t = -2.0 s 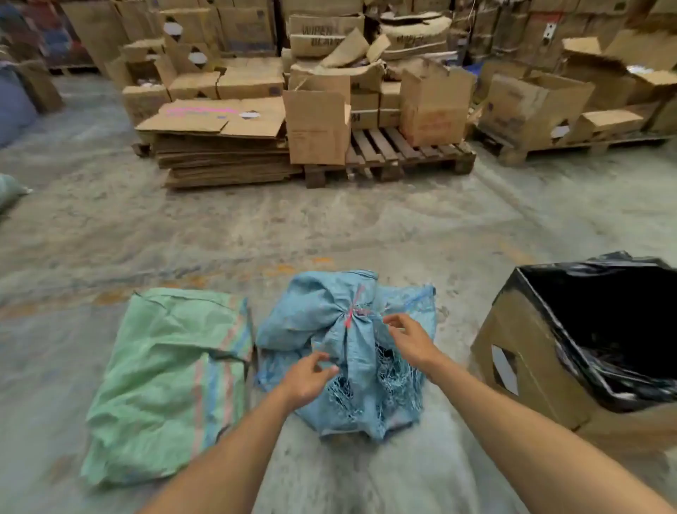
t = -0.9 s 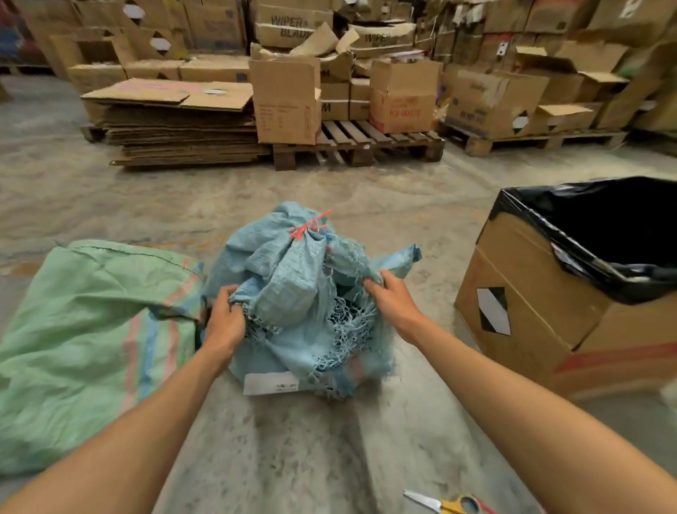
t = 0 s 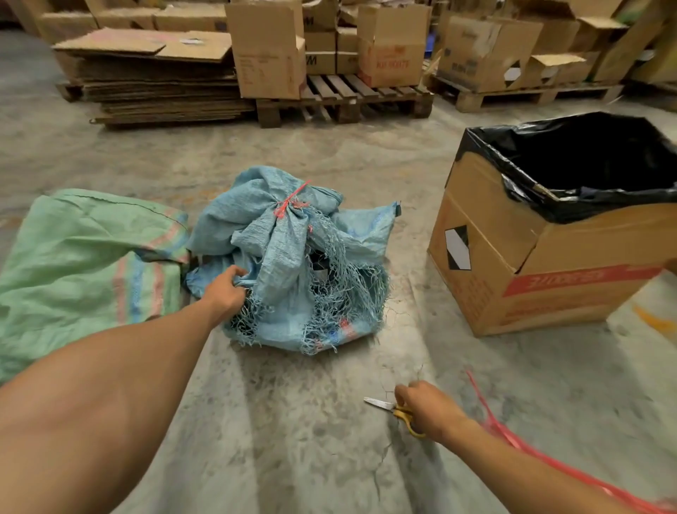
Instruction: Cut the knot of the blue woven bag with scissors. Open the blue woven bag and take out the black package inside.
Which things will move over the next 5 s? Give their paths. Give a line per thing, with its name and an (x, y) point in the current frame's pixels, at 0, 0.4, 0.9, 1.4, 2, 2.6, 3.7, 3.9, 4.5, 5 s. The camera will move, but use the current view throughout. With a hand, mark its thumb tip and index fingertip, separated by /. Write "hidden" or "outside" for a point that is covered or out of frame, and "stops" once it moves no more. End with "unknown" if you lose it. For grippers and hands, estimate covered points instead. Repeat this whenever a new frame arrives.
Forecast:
yellow-handled scissors: (398, 411) (384, 383) (324, 271) (311, 229) (305, 244) (304, 239) (403, 369) (409, 399) (413, 411) (413, 411)
red plastic tie string: (289, 201) (289, 201) (289, 201) (305, 214) (304, 220) (302, 212) (372, 392) (371, 424) (383, 408) (383, 408)
left hand: (239, 291)/(244, 277) (224, 280)/(233, 276) (247, 288)/(238, 294) (299, 217)/(291, 216) (290, 216)/(290, 220) (287, 218)/(290, 222) (370, 349)/(370, 353) (377, 389)/(375, 391) (372, 350)/(374, 367) (303, 252)/(293, 226)
right hand: (412, 407)/(405, 397) (390, 396)/(387, 382) (315, 281)/(322, 271) (303, 239)/(301, 242) (299, 247)/(296, 260) (298, 238)/(293, 253) (407, 380)/(411, 368) (413, 402)/(418, 388) (410, 369)/(402, 363) (330, 230)/(332, 219)

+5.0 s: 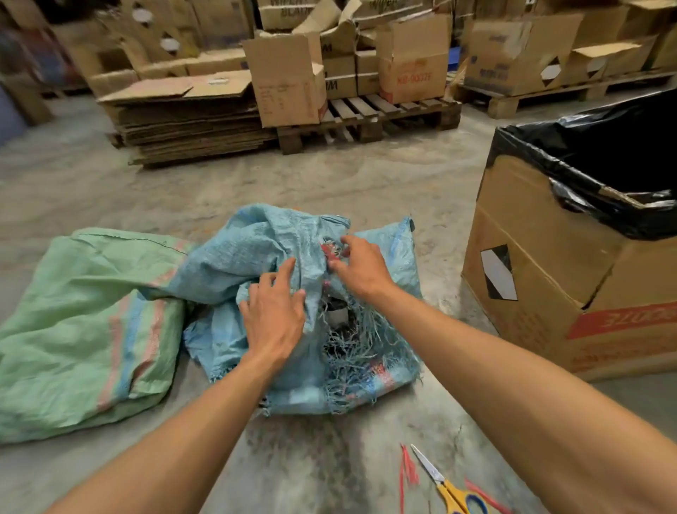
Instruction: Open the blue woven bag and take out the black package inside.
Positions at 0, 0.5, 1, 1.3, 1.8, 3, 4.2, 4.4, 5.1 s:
blue woven bag: (307, 309) (302, 312) (298, 311) (310, 314) (351, 366) (347, 354) (273, 266) (278, 272) (257, 264)
short red string scrap: (330, 252) (395, 368) (434, 511) (434, 511) hidden hidden hidden hidden hidden
left hand: (300, 287)/(289, 256) (284, 304)/(279, 294) (298, 331)/(298, 285) (323, 429)/(332, 381) (303, 328)/(270, 307) (275, 277)/(275, 287) (188, 218)/(187, 193) (175, 213)/(182, 215) (129, 194)/(163, 221)
right hand: (332, 258)/(336, 245) (391, 376)/(395, 376) (408, 398)/(413, 375) (325, 314)/(339, 252) (305, 414)/(346, 431) (353, 390)/(350, 334) (363, 153)/(348, 165) (342, 174)/(346, 179) (400, 148)/(387, 181)

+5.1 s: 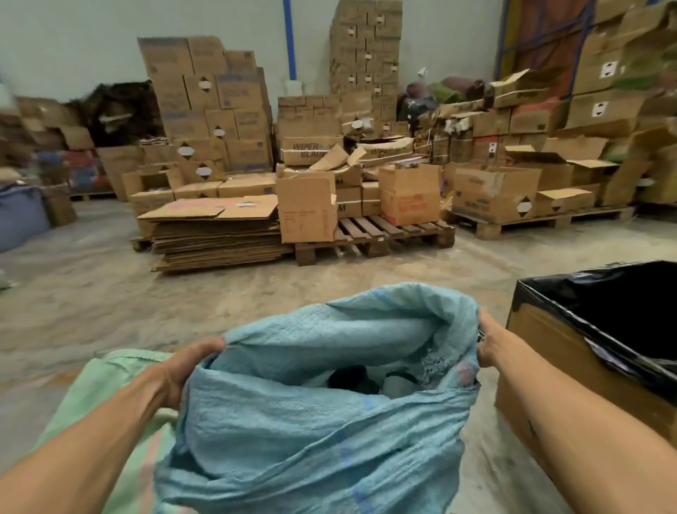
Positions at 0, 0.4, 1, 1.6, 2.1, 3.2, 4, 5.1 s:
blue woven bag: (328, 413) (333, 397) (318, 416) (320, 437) (329, 445) (322, 425) (337, 431) (343, 436)
black cylindrical package with white label: hidden hidden hidden (303, 413) (303, 413) (303, 413) (303, 413) (315, 426)
left hand: (240, 357)/(249, 372) (233, 307)/(247, 299) (219, 333)/(231, 327) (276, 349)/(257, 360) (253, 380)/(261, 404) (240, 364)/(258, 363) (256, 396)/(272, 355) (309, 444)/(311, 392)
right hand: (448, 301)/(440, 330) (402, 317)/(407, 288) (365, 437)/(362, 440) outside/(314, 471) (421, 376)/(408, 363) outside (411, 385)/(401, 348) (389, 449)/(391, 448)

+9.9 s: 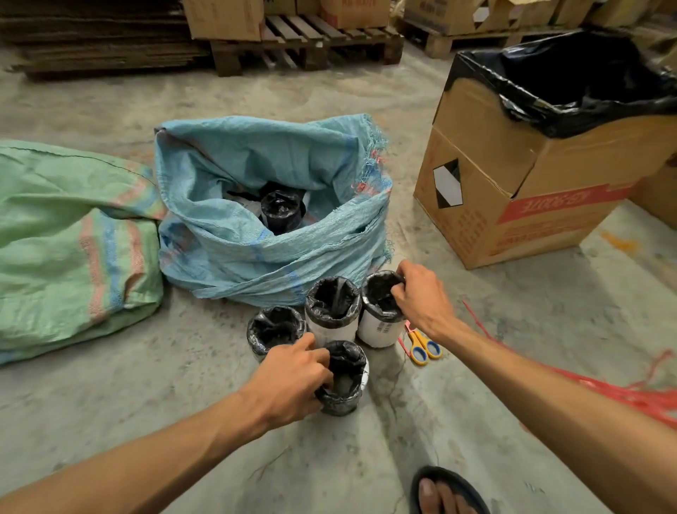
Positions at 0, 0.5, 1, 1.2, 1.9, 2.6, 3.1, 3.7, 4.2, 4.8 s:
black cylindrical package with white label: (281, 209) (281, 209) (286, 209) (283, 212) (305, 219) (299, 185) (284, 150) (192, 251) (208, 304) (231, 301)
flat black package with shipping label: (244, 201) (244, 201) (245, 210) (245, 213) (245, 214) (246, 186) (213, 150) (115, 337) (184, 382) (197, 385)
left hand: (308, 417)/(314, 398) (325, 296)/(330, 303) (265, 205)/(266, 208) (245, 227)/(236, 221) (252, 232)/(229, 200) (256, 179)/(248, 183) (233, 93)/(215, 116) (73, 369)/(114, 321) (174, 441)/(183, 382) (219, 437)/(180, 383)
right hand: (405, 288)/(404, 285) (376, 246)/(374, 250) (298, 205)/(291, 192) (294, 228)/(282, 216) (319, 226)/(306, 223) (312, 182)/(305, 177) (285, 133)/(295, 133) (176, 234)/(201, 232) (219, 300)/(217, 297) (250, 295)/(227, 297)

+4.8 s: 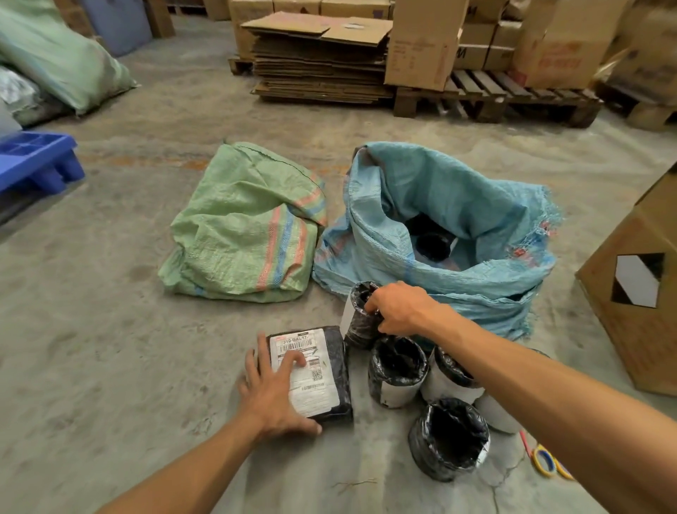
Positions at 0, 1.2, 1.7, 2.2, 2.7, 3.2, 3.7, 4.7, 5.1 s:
flat black package with shipping label: (309, 374) (310, 348) stops
flat black taped package: hidden hidden (417, 268) (429, 252) (452, 209) (461, 169) (353, 226) (312, 376) (316, 371)
black cylindrical package with white label: (433, 245) (433, 245) (431, 238) (445, 247) (504, 184) (526, 177) (443, 233) (414, 341) (410, 344)
left hand: (323, 432)/(305, 367) (406, 228)/(401, 231) (403, 279)/(399, 265) (412, 256)/(404, 230) (426, 207)/(418, 204) (445, 149)/(404, 154) (332, 188)/(345, 203) (308, 328)/(306, 331) (403, 233)/(399, 238)
right hand: (387, 317)/(365, 310) (450, 231)/(437, 225) (424, 242)/(418, 231) (453, 236)/(448, 234) (532, 180)/(531, 167) (562, 169)/(555, 166) (475, 197)/(458, 207) (408, 314)/(394, 306) (444, 246)/(431, 253)

